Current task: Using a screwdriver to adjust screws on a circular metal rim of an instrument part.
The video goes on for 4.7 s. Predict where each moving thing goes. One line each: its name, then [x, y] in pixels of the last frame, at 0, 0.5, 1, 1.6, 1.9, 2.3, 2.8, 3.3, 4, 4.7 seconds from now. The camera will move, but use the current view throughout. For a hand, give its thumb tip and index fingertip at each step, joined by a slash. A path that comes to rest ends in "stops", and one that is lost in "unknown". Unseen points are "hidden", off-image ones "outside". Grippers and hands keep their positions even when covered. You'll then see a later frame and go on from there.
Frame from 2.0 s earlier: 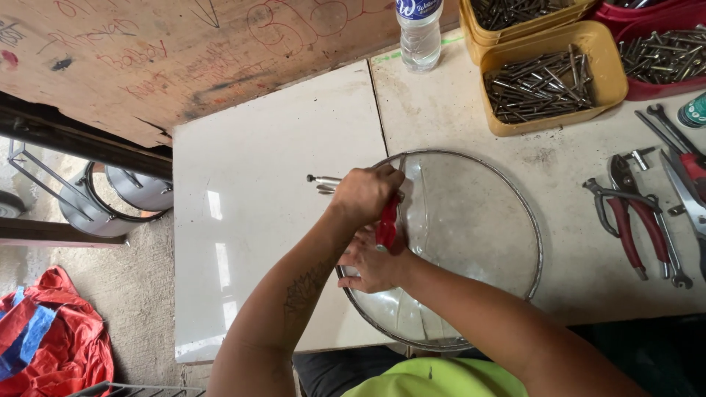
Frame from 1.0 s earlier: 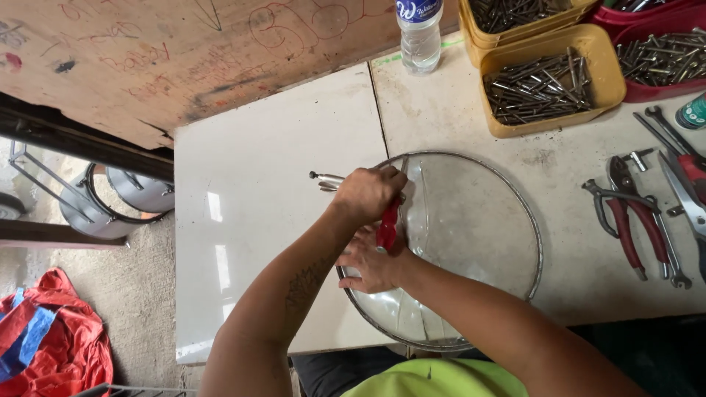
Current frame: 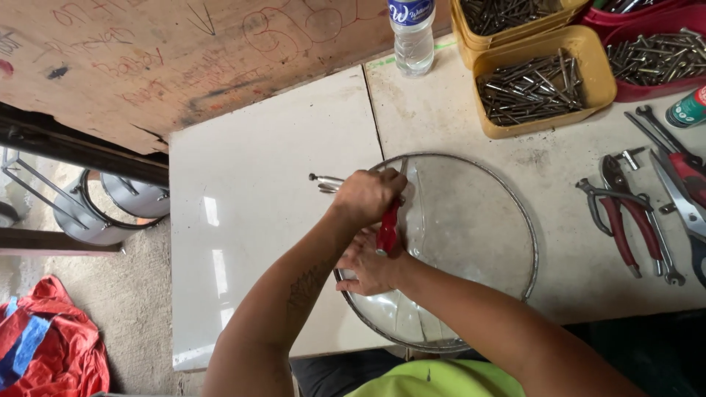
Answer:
red-handled screwdriver clamped in locking pliers: [392, 206] [394, 200] [393, 205] [396, 199] [396, 204] [395, 204] [397, 197] [400, 197] [403, 198] [287, 240]
left hand: [399, 197]/[396, 187] [400, 195]/[395, 184] [402, 197]/[398, 189] [402, 192]/[399, 183] [403, 198]/[402, 187] [403, 196]/[403, 183] [405, 193]/[403, 181] [406, 190]/[406, 180] [408, 193]/[405, 182] [286, 244]/[282, 222]
right hand: [335, 288]/[335, 266] [336, 289]/[344, 265] [333, 290]/[343, 267] [337, 287]/[352, 267] [334, 290]/[347, 266] [335, 288]/[344, 267] [335, 289]/[349, 268] [335, 286]/[346, 266] [339, 287]/[345, 266] [348, 291]/[335, 257]

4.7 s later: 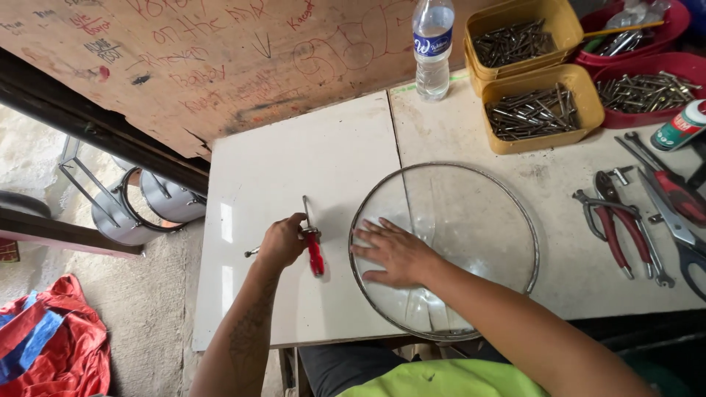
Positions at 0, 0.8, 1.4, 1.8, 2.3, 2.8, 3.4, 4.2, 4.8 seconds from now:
red-handled screwdriver clamped in locking pliers: [309, 236] [311, 236] [311, 235] [313, 234] [311, 235] [310, 234] [307, 232] [305, 229] [297, 222]
clear drumhead with metal rim: [445, 250] [441, 253] [436, 255] stops
left hand: [308, 239]/[306, 220] [304, 216]/[300, 220] [306, 218]/[301, 224] [306, 217]/[300, 223] [305, 218]/[300, 225] [308, 217]/[301, 224] [307, 217]/[298, 223] [294, 219]/[290, 210] [296, 228]/[289, 221]
right hand: [363, 279]/[352, 250] [427, 265]/[425, 234] [428, 269]/[427, 237] [431, 262]/[429, 237] stops

